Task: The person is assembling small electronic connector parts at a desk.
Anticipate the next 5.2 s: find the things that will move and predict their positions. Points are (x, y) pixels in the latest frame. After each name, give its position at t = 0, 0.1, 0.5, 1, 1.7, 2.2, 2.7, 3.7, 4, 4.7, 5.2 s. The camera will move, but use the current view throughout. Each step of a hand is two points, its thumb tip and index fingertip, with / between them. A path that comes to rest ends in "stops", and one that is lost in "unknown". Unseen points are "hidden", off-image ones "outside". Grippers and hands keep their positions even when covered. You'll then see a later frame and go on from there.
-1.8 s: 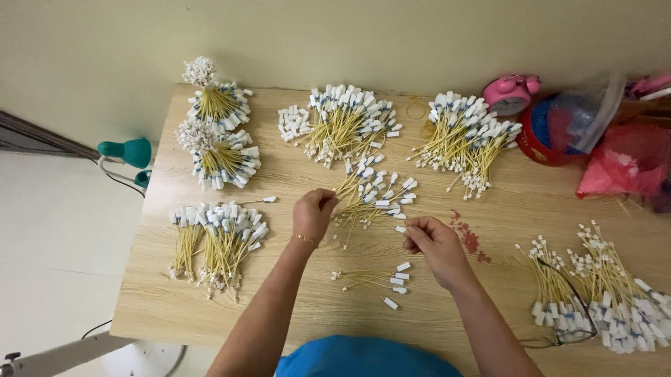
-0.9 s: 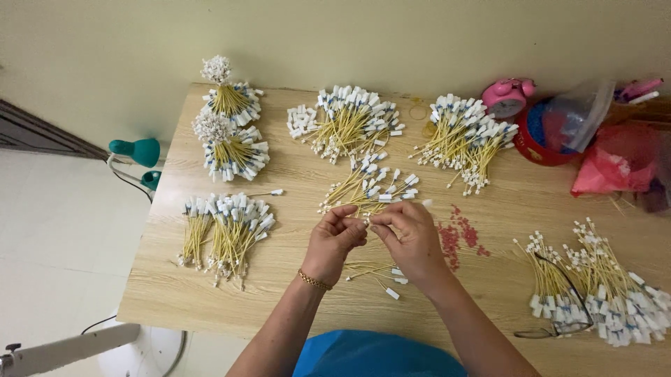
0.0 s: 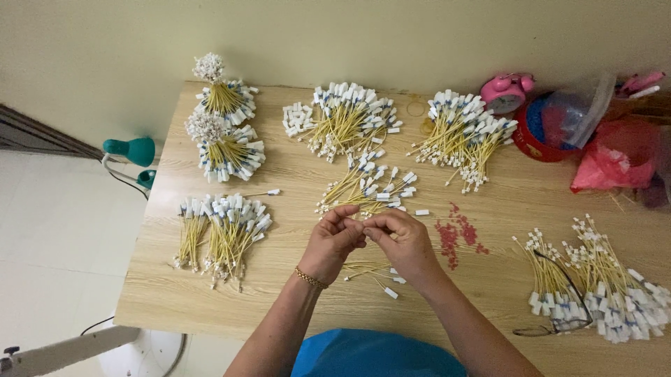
yellow wire with white connectors: (364, 225) (363, 225) (371, 230) (371, 231) (366, 248) (369, 262) (369, 262) (369, 262) hidden hidden hidden
yellow wire with white connectors: hidden hidden hidden hidden hidden hidden hidden (373, 205) (384, 215) (368, 227) (369, 231)
left hand: (357, 225)/(356, 210) (356, 225)/(354, 208) (361, 226)/(360, 209) (363, 230)/(363, 210) (358, 250)/(359, 233) (331, 244)/(327, 235) (326, 209)/(320, 199) (337, 219)/(338, 214) (353, 225)/(354, 220) (359, 233)/(359, 218) (362, 234)/(362, 218)
right hand: (366, 232)/(366, 228) (367, 231)/(367, 226) (373, 233)/(373, 227) (373, 235)/(371, 229) (368, 250)/(367, 248) (430, 230)/(440, 227) (439, 229)/(445, 230) (427, 223)/(422, 221) (380, 232)/(375, 226) (371, 234)/(371, 228) (369, 236)/(370, 232)

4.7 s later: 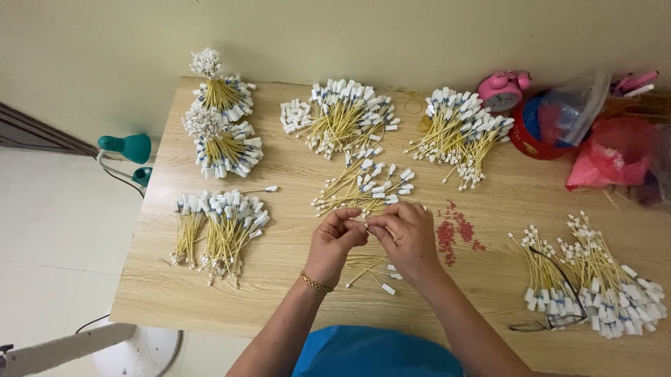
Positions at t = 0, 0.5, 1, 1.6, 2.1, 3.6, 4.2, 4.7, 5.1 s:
yellow wire with white connectors: (368, 223) (369, 227) (367, 238) (369, 255) (369, 255) hidden hidden hidden hidden
yellow wire with white connectors: hidden hidden hidden hidden hidden (359, 198) (360, 213) (361, 214) (365, 219)
left hand: (360, 229)/(359, 214) (363, 229)/(363, 213) (360, 239)/(361, 225) (335, 243)/(331, 239) (336, 208)/(330, 198) (329, 203)/(331, 199) (350, 213)/(355, 214) (352, 214)/(351, 210) (354, 216)/(353, 210)
right hand: (371, 229)/(371, 223) (370, 232)/(371, 228) (370, 241)/(367, 239) (429, 223)/(436, 220) (431, 216)/(437, 219) (383, 220)/(383, 213) (364, 221)/(362, 214) (365, 223)/(362, 215) (365, 225)/(367, 220)

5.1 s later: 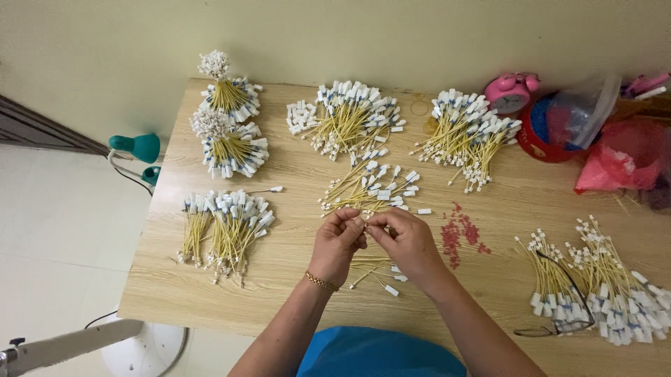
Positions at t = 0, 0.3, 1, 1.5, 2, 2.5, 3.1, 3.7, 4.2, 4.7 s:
yellow wire with white connectors: (369, 224) (370, 228) (362, 260) (360, 261) (360, 261) hidden hidden hidden hidden hidden
yellow wire with white connectors: hidden hidden hidden hidden (347, 186) (390, 188) (365, 219) stops
left hand: (359, 221)/(358, 214) (359, 224)/(357, 216) (332, 248)/(330, 248) (319, 200)/(314, 197) (319, 195)/(318, 193) (349, 212)/(347, 202) (355, 222)/(355, 210) (356, 225)/(356, 218) (355, 223)/(354, 214) (356, 223)/(355, 212)
right hand: (370, 230)/(372, 225) (371, 232)/(369, 225) (439, 217)/(444, 219) (441, 214)/(448, 216) (417, 210)/(418, 209) (368, 219)/(367, 215) (365, 225)/(364, 220) stops

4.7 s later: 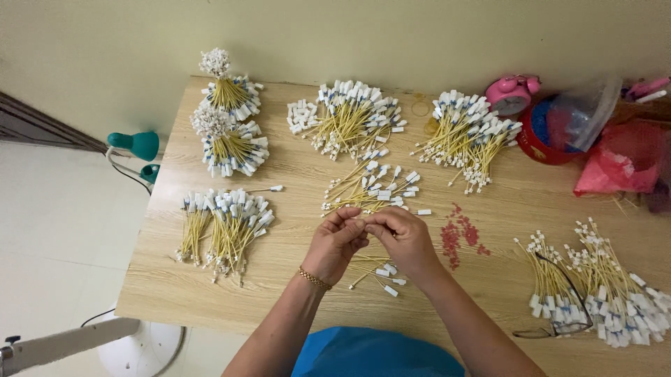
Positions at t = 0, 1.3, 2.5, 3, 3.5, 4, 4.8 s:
yellow wire with white connectors: (366, 223) (361, 261) hidden hidden hidden hidden hidden
yellow wire with white connectors: hidden (358, 203) (380, 207) (367, 223) (370, 228) (381, 232) (367, 238)
left hand: (358, 223)/(357, 212) (330, 210)/(328, 203) (351, 221)/(353, 217) (355, 225)/(358, 221) (357, 229)/(354, 216) (360, 234)/(358, 218) (360, 240)/(360, 223)
right hand: (367, 228)/(366, 222) (445, 216)/(452, 216) (390, 218)/(389, 215) (378, 228)/(372, 224) (373, 230)/(372, 226) (369, 238)/(370, 231) (368, 240)/(366, 239)

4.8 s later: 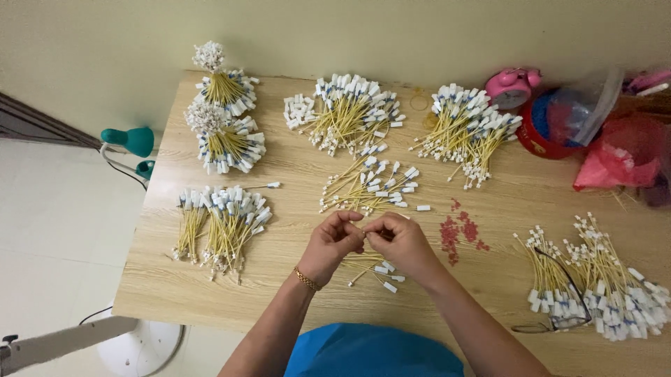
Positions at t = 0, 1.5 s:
yellow wire with white connectors: (367, 232) (368, 251)
left hand: (359, 235)/(360, 218) (335, 197)/(334, 196)
right hand: (368, 235)/(365, 234) (442, 216)/(448, 218)

